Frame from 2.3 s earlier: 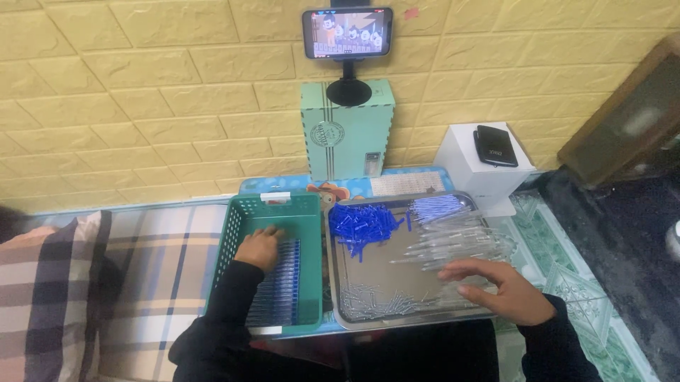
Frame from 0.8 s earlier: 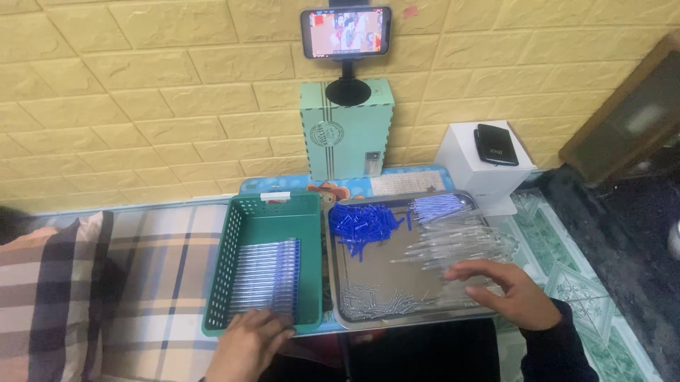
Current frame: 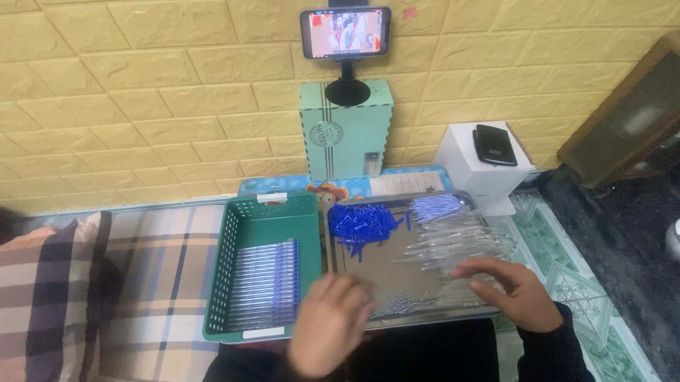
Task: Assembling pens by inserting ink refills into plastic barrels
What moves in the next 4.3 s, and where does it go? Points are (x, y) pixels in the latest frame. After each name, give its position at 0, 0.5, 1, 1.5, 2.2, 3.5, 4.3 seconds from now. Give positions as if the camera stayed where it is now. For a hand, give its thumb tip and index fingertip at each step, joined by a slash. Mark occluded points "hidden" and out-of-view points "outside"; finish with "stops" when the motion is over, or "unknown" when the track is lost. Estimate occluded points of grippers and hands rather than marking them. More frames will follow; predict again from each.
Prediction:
clear plastic pen barrel: hidden hidden hidden (398, 252) (347, 268) (345, 277) (345, 278)
left hand: (370, 304)/(368, 298) (424, 257)/(422, 248) (420, 256)/(418, 256) (380, 260)/(383, 248) (353, 276)/(353, 260) (351, 285)/(353, 272) (350, 287)/(353, 273)
right hand: (473, 288)/(460, 268) (490, 274)/(480, 263) (489, 273)/(478, 264) (446, 289)/(438, 274) (394, 315)/(379, 301) (403, 312)/(390, 303) (398, 306)/(387, 300)

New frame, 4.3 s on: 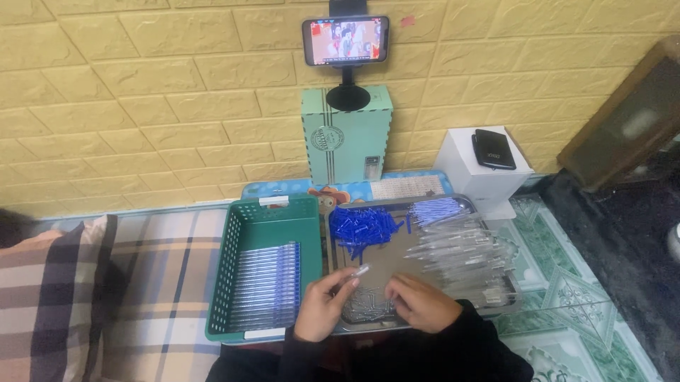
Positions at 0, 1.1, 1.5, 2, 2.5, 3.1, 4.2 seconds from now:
small metal spring: (390, 296) (376, 270) (377, 271) hidden hidden hidden hidden
blue ink refill: hidden hidden hidden hidden hidden (436, 197) (395, 208)
right hand: (402, 306)/(392, 300) (383, 276)/(387, 265) (385, 277)/(389, 262) (411, 260)/(398, 239) (451, 207)/(441, 199) (444, 203)/(438, 198) (409, 214)/(407, 212)

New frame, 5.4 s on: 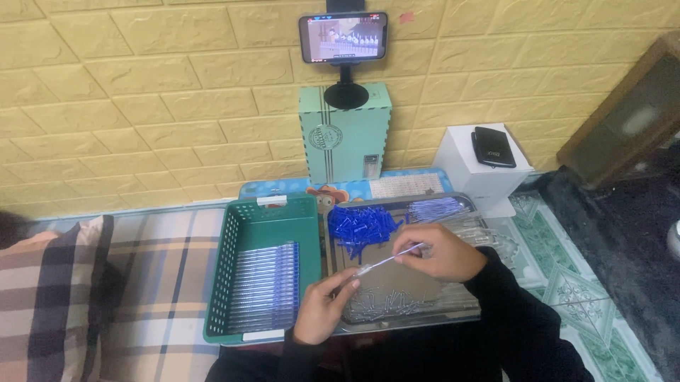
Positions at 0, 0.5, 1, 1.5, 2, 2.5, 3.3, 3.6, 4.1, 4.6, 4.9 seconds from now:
blue ink refill: (391, 258) (354, 277) (353, 275) (353, 275) (353, 275) stops
blue pen clicker cap: hidden hidden hidden hidden hidden hidden (385, 216) (384, 216) (386, 253) (390, 258) (387, 261)
right hand: (397, 263)/(397, 260) (396, 264)/(386, 247) (405, 232)/(395, 220) (392, 234)/(389, 208) (392, 235)/(390, 215) (387, 233)/(387, 220) (391, 234)/(386, 216) (387, 234)/(377, 215) (383, 262)/(382, 245) (389, 261)/(396, 246) (386, 267)/(392, 251)

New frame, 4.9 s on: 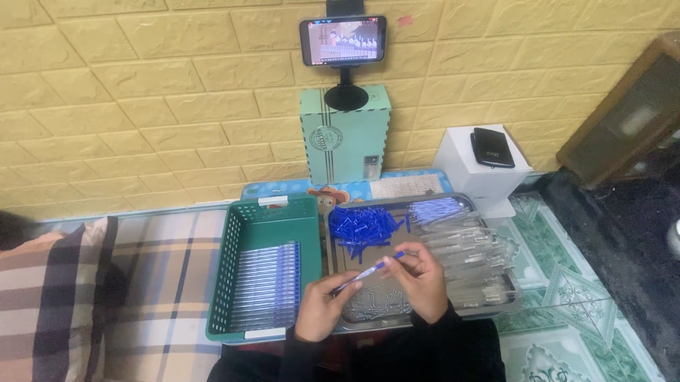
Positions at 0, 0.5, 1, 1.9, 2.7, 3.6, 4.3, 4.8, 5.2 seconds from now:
clear plastic pen barrel: (352, 280) (352, 281) (353, 282) (334, 281) (276, 243) (274, 245) (276, 246) hidden hidden
blue ink refill: (355, 279) (355, 280) (355, 281) (337, 281) hidden hidden hidden hidden hidden
blue pen clicker cap: (390, 260) (387, 263) (376, 271) (356, 283) (291, 239) (291, 245) (292, 245) hidden hidden
left hand: (358, 288)/(360, 276) (359, 289)/(358, 277) (359, 289)/(361, 278) (315, 300)/(330, 277) (273, 241)/(275, 241) (272, 245)/(272, 247) (271, 248)/(273, 246) (286, 247)/(289, 242) (285, 249)/(289, 244)
right hand: (389, 265)/(395, 250) (380, 271)/(388, 253) (377, 282)/(378, 259) (399, 297)/(395, 274) (435, 307)/(429, 290) (433, 307)/(426, 297) stops

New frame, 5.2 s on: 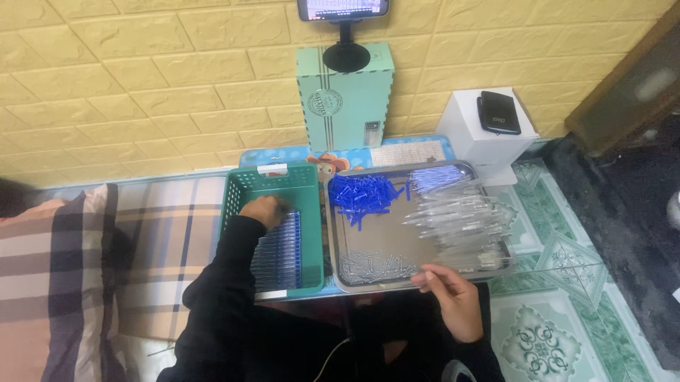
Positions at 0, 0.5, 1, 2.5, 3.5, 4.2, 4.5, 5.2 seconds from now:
clear plastic pen barrel: hidden hidden hidden hidden (453, 199) (351, 233) stops
left hand: (280, 217)/(284, 212) (274, 219)/(286, 207) (273, 216)/(286, 201) (452, 222)/(451, 215) (446, 216)/(445, 210) (355, 241)/(360, 230) (352, 241)/(357, 234) (354, 244)/(358, 237)
right hand: (430, 277)/(422, 267) (430, 276)/(422, 269) (438, 275)/(431, 265) (458, 282)/(450, 271) (445, 282)/(438, 273) (392, 276)/(383, 260) (395, 274)/(384, 262) (395, 277)/(392, 268)

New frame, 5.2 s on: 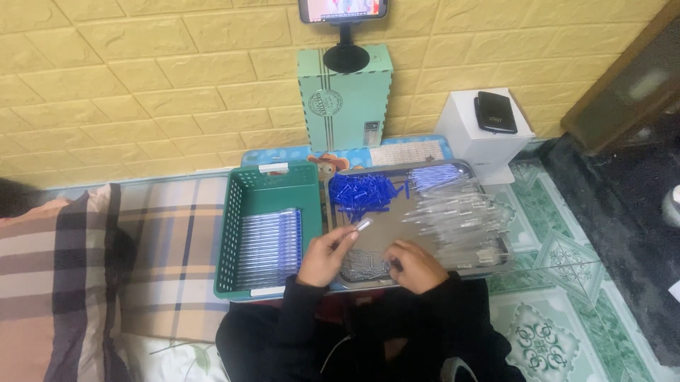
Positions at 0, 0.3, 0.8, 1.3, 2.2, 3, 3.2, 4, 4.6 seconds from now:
small metal spring: hidden (389, 262) (389, 259) (391, 253) (392, 239) (396, 226) (387, 226) (381, 228) (380, 228)
right hand: (395, 273)/(392, 265) (395, 271)/(393, 266) (394, 267)/(392, 263) (396, 260)/(392, 252) (396, 248)/(392, 238) (403, 233)/(406, 221) (399, 232)/(398, 222) (385, 231)/(387, 219) (383, 238)/(384, 220)

